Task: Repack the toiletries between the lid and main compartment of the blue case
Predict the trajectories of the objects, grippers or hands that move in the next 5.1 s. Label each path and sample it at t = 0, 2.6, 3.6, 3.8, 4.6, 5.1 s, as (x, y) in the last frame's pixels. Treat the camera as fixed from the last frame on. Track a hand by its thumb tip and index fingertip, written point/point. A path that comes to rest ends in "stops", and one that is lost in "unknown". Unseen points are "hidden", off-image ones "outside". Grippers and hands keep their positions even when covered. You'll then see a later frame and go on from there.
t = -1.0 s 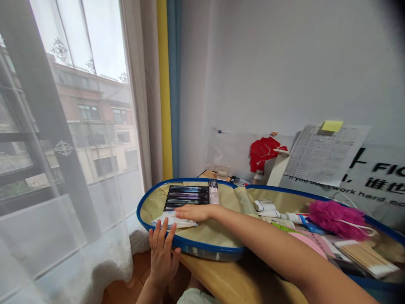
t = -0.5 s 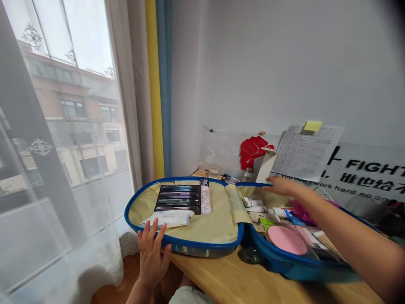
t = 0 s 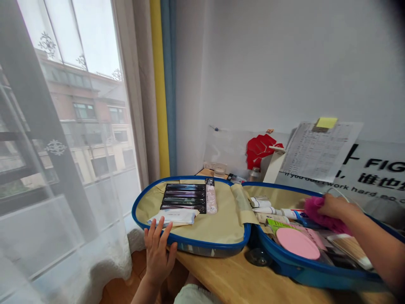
magenta mesh bath sponge: (325, 214) (156, 197) stops
toothpaste tube: (295, 215) (288, 214) (198, 191) (181, 201) (174, 211) (182, 211)
right hand: (309, 201)/(312, 199) (290, 217)/(285, 214) (198, 192)/(197, 189) (181, 204)/(181, 200) (176, 213)/(173, 205) (183, 203)/(180, 198)

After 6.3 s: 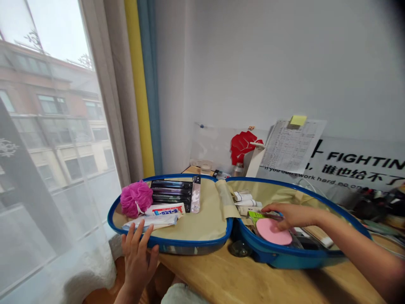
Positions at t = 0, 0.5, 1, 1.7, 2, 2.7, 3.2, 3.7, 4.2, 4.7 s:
round pink puff: (273, 231) (273, 231) (276, 232) (196, 212) (194, 215) (191, 220) stops
slim pink and green packet: hidden hidden hidden hidden (272, 217) (272, 217) (272, 217) (272, 217) (253, 183) (198, 184)
right hand: (275, 231)/(262, 212) (273, 226)/(265, 218) (280, 229)/(274, 219) (210, 209)/(205, 210) unknown

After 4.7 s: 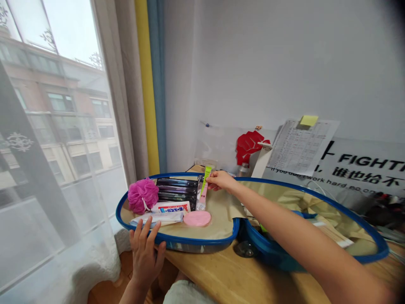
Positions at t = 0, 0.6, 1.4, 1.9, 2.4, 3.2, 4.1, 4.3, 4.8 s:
slim pink and green packet: (205, 183) (198, 193) stops
slim pink and green packet: (280, 224) (280, 224) (280, 224) (280, 224) (280, 225) (269, 201) (203, 194) stops
right hand: (205, 179)/(208, 182) (198, 189)/(201, 187) (252, 188)/(247, 189) (275, 206)/(271, 211) (279, 222)/(270, 220) (268, 200)/(270, 201) (200, 189)/(203, 192) (200, 191)/(203, 193) (203, 186)/(208, 191)

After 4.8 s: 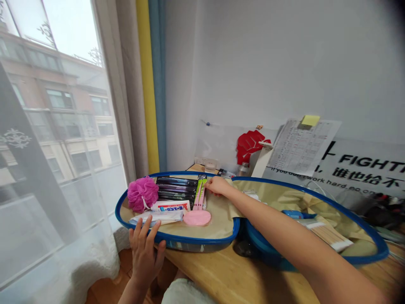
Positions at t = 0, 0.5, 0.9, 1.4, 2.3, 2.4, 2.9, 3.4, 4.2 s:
slim pink and green packet: (282, 230) (282, 230) (282, 230) (283, 230) (266, 192) (254, 179) (209, 189) (206, 194) (206, 195)
right hand: (204, 185)/(208, 191) (257, 197)/(251, 198) (280, 211)/(273, 215) (283, 219)/(272, 220) (263, 190)/(267, 192) (252, 178)/(256, 180) (207, 184)/(212, 188) (204, 188)/(208, 193) (207, 189)/(211, 195)

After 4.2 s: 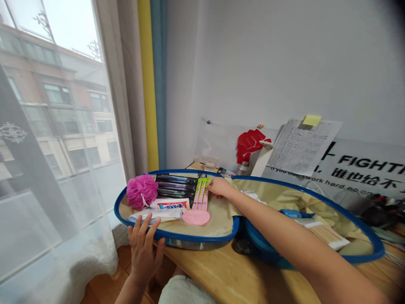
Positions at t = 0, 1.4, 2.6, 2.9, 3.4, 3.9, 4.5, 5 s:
small cream bottle: (258, 211) (258, 211) (255, 209) (255, 197) (188, 185) (171, 195) (170, 198) (171, 198)
right hand: (207, 187)/(210, 193) (256, 203)/(251, 202) (261, 214)/(259, 208) (266, 203)/(265, 198) (195, 188)/(197, 183) (176, 197)/(176, 191) (176, 200)/(175, 197) (202, 173)/(201, 172)

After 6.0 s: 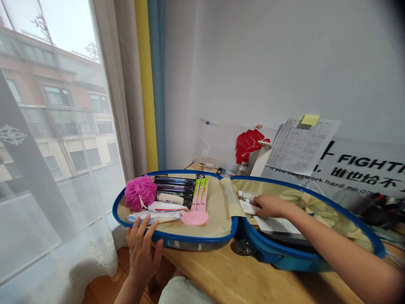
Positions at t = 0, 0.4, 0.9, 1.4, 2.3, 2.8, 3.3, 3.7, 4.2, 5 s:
small white tube: (250, 208) (241, 175) (176, 190) (171, 193) stops
small white bottle: (249, 201) (249, 201) (249, 201) (249, 201) (249, 201) (249, 201) (249, 201) (250, 201) (239, 176) (170, 187)
right hand: (258, 213)/(257, 210) (247, 182)/(248, 178) (182, 192)/(183, 187) (177, 194)/(177, 191) (178, 195)/(174, 189) (211, 171)/(212, 170) (254, 198)/(251, 197) (256, 203)/(252, 202) (241, 182)/(240, 178) (172, 189)/(174, 184)

